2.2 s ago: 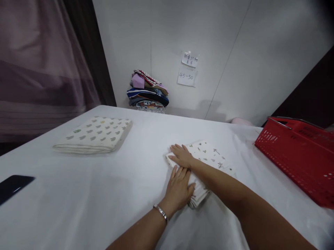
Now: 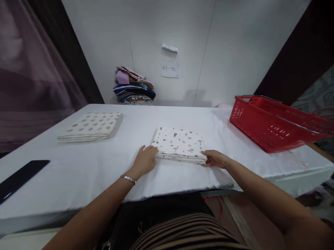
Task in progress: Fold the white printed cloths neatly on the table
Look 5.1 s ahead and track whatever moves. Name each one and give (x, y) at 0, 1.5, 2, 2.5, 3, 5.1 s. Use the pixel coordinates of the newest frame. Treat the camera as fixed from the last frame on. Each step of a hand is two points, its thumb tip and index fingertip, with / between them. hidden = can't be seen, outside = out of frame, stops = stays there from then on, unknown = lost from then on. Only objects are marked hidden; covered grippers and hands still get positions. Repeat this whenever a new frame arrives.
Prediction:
left hand: (152, 158)/(159, 152) (165, 150)/(164, 144) (165, 150)/(163, 143) (165, 150)/(163, 143) (165, 150)/(163, 143) (154, 144)/(153, 141)
right hand: (201, 153)/(199, 156) (175, 144)/(174, 138) (155, 136)/(157, 130) (156, 135)/(158, 129) (165, 134)/(168, 128) (191, 138)/(193, 137)

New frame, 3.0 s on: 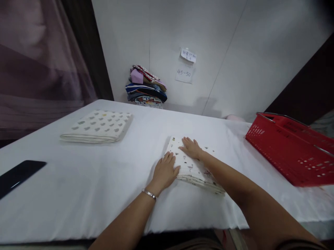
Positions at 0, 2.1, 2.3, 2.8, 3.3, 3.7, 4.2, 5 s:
folded white cloth with small mixed prints: (193, 164) (193, 164) (180, 154) (179, 150) (176, 152) (177, 151) stops
left hand: (178, 167)/(176, 157) (166, 157)/(164, 153) (158, 135)/(157, 129) (178, 161)/(176, 152) (170, 165)/(173, 163) (156, 152)/(157, 154) (159, 150)/(157, 152) (155, 140)/(150, 138)
right hand: (179, 147)/(181, 139) (207, 154)/(208, 152) (201, 151)/(200, 151) (201, 152)/(198, 151) (192, 161)/(189, 152) (175, 182)/(170, 169) (174, 185)/(166, 173) (175, 184)/(167, 173)

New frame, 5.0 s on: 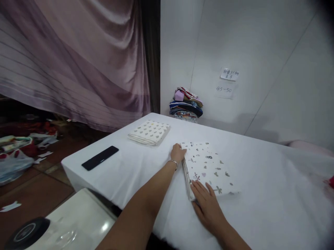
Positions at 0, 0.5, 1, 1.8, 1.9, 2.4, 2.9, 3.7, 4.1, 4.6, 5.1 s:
left hand: (185, 150)/(181, 148) (187, 149)/(183, 152) (182, 150)/(182, 153) (183, 150)/(180, 153) (183, 149)/(180, 150) (193, 152)/(188, 145) (193, 153)/(187, 146) (192, 153)/(186, 146) (193, 153)/(187, 146) (193, 155)/(188, 148) (192, 174)/(187, 181)
right hand: (197, 201)/(190, 185) (198, 202)/(190, 186) (197, 201)/(190, 185) (198, 201)/(190, 184) (198, 202)/(190, 184) (197, 202)/(190, 184) (200, 177)/(197, 163) (199, 150)/(202, 144) (206, 158)/(207, 151) (226, 175)/(227, 169) (231, 178)/(232, 172)

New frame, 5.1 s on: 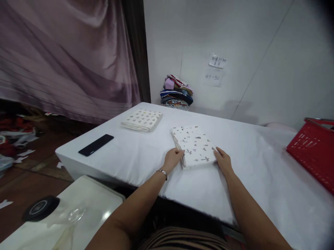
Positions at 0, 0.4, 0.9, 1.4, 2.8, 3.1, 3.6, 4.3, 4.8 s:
left hand: (183, 151)/(179, 156) (184, 155)/(182, 159) (184, 152)/(181, 156) (182, 150)/(180, 154) (191, 148)/(182, 141) (192, 143)/(182, 136) (188, 138)/(178, 133) (182, 135)/(176, 130) (181, 147)/(175, 139)

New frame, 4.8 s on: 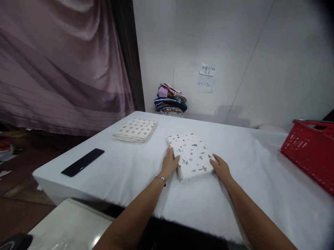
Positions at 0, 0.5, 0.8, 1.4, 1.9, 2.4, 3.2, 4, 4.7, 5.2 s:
left hand: (178, 156)/(172, 149) (184, 165)/(178, 154) (184, 165)/(179, 155) (180, 148)/(179, 142) (176, 147)/(175, 142) (174, 146)/(173, 142) (174, 147)/(173, 143) (177, 145)/(173, 140) (177, 146)/(173, 140) unknown
right hand: (211, 159)/(212, 154) (215, 156)/(217, 152) (195, 170)/(193, 160) (185, 183)/(180, 171) (185, 183)/(180, 173) (186, 183)/(181, 172) (181, 179)/(179, 164) (177, 178)/(175, 166) (176, 171)/(176, 157) (176, 174)/(176, 161)

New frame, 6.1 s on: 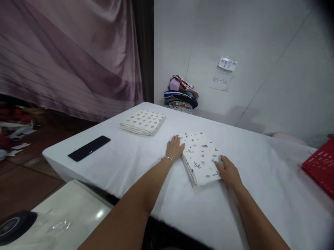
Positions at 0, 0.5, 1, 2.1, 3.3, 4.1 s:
right hand: (218, 162)/(219, 156) (223, 161)/(225, 158) (226, 162)/(228, 160) (203, 179)/(204, 165) (199, 179)/(196, 166) (198, 173)/(196, 166)

